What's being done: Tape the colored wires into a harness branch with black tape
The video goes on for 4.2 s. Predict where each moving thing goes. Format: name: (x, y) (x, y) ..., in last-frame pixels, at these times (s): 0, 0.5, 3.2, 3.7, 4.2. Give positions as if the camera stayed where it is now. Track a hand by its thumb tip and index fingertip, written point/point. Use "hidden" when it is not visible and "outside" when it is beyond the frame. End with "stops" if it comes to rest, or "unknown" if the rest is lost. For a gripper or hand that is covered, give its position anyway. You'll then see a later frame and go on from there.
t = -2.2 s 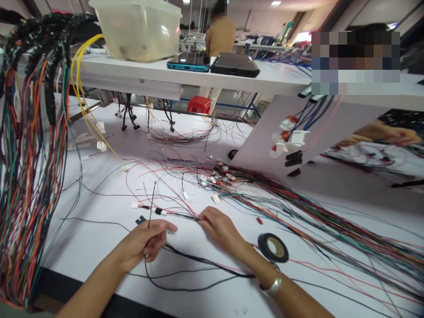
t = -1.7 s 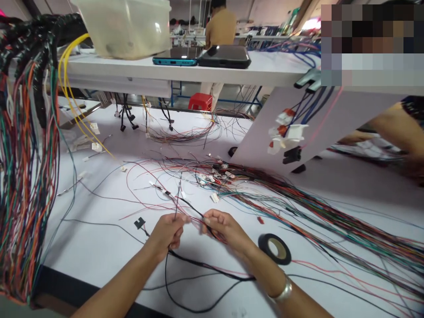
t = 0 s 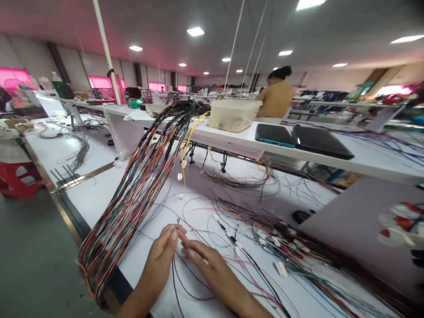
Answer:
black-taped wire harness: (185, 269) (161, 264) hidden hidden (200, 218)
yellow wire with white connector: (185, 146) (185, 146) hidden hidden (204, 154)
left hand: (180, 230)/(186, 242) (158, 228)/(164, 233) unknown
right hand: (187, 248)/(177, 252) (152, 242)/(153, 267) unknown

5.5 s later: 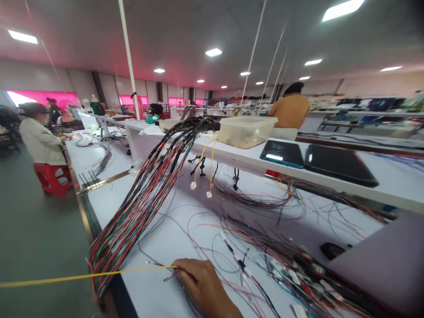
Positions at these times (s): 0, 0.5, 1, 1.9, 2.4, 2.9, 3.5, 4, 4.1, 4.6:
black-taped wire harness: (179, 276) (162, 291) (160, 300) (175, 267) (174, 270) (174, 274) (170, 282) (169, 282) (169, 281) (172, 292)
yellow wire with white connector: (86, 276) (143, 314) (156, 307) (138, 289) (145, 288) (154, 287) (155, 293) (152, 293) (150, 288) (157, 292)
right hand: (178, 269)/(170, 272) (169, 285)/(157, 281) (160, 302)/(153, 295) (175, 260)/(169, 269) (169, 259)/(166, 267) (166, 262)/(174, 277) (172, 247)/(170, 259) (163, 255)/(162, 262) (163, 257)/(165, 271) (161, 259)/(166, 275)

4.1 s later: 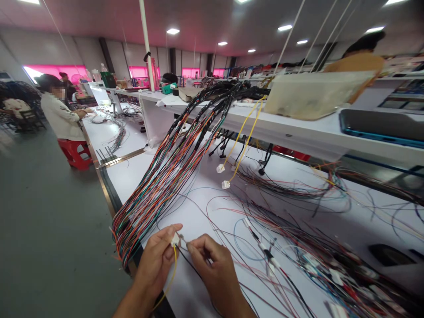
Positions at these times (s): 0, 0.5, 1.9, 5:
black-taped wire harness: (195, 269) (199, 279) outside (242, 284)
yellow wire with white connector: (174, 272) (182, 277) (235, 282) (237, 271)
left hand: (177, 228)/(182, 228) (186, 231)/(190, 233) (158, 197)/(158, 203) (239, 206)/(244, 214)

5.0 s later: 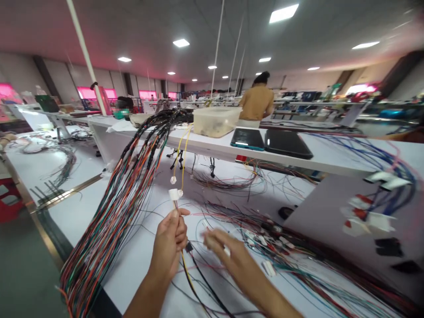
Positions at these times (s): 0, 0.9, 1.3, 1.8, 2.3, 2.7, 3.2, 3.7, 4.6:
black tape roll: hidden outside outside (229, 232) (226, 232) (216, 225) (216, 254) (145, 252) (190, 225)
black-taped wire harness: (189, 274) outside outside (205, 288) (202, 293) (222, 295) (188, 295) (178, 274) (193, 268)
yellow wire with white connector: (185, 265) (207, 277) (208, 280) (203, 290) (200, 288) (225, 271) (186, 292) (177, 269) (190, 262)
left hand: (181, 211)/(188, 216) (198, 214)/(201, 219) (201, 217)/(204, 221) (220, 228)/(217, 241) (211, 230)/(208, 256) (233, 264)/(215, 294) (188, 239)/(198, 232) (161, 204)/(162, 216) (151, 200)/(160, 209)
right hand: (202, 239)/(200, 247) outside outside (232, 241)/(221, 240) (228, 241)/(219, 239) (230, 234)/(214, 236) (225, 253)/(217, 250) (167, 244)/(160, 216) (189, 232)/(182, 222)

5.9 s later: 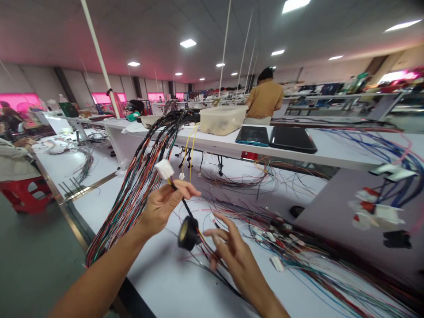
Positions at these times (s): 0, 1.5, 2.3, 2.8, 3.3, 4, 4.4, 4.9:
black tape roll: (188, 233) (212, 268) (228, 252) (261, 280) (279, 275) (248, 302) (309, 294) (266, 317)
black-taped wire harness: (207, 247) (216, 239) (219, 244) (234, 262) (239, 260) (255, 263) (264, 263) (267, 280)
yellow wire with white connector: (205, 245) (216, 239) (219, 244) (234, 262) (239, 260) (255, 263) (264, 263) (263, 273)
left hand: (184, 192)/(190, 201) (216, 219)/(223, 224) (209, 224)/(222, 234) (232, 244)/(249, 259) (233, 235)/(243, 253) (256, 234)/(272, 262) (241, 223)/(253, 246) (279, 267)/(290, 280)
right hand: (211, 237)/(206, 220) (222, 264)/(207, 254) (257, 271)/(249, 250) (259, 279)/(250, 265) (272, 281)/(261, 266) (274, 306)/(255, 277) (303, 296)/(292, 281) (276, 311)/(259, 289)

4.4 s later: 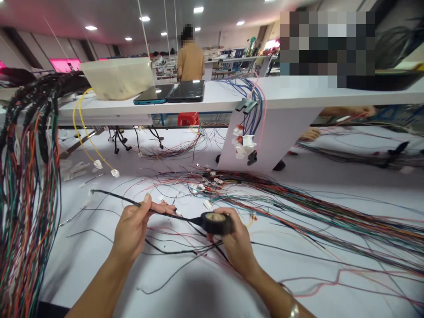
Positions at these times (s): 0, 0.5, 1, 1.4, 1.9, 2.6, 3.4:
black tape roll: (216, 223) (190, 258) (191, 260) (190, 242) (218, 250) (226, 250) (224, 242)
black-taped wire harness: (182, 219) (188, 230) (192, 226) (195, 225) (195, 233) (202, 229) (209, 229)
yellow wire with white connector: (182, 219) (185, 226) (186, 215) (189, 216) (186, 227) (194, 219) (204, 215)
left hand: (155, 195)/(168, 211) (192, 216)/(203, 220) (198, 213)/(201, 233) (200, 213)/(210, 222) (198, 225)/(203, 238) (205, 211)/(208, 233) (217, 209)/(215, 228)
right hand: (213, 226)/(207, 218) (198, 248)/(184, 241) (203, 252)/(191, 238) (212, 247)/(201, 234) (218, 246)/(210, 234) (225, 244)/(219, 231) (228, 248)/(220, 229)

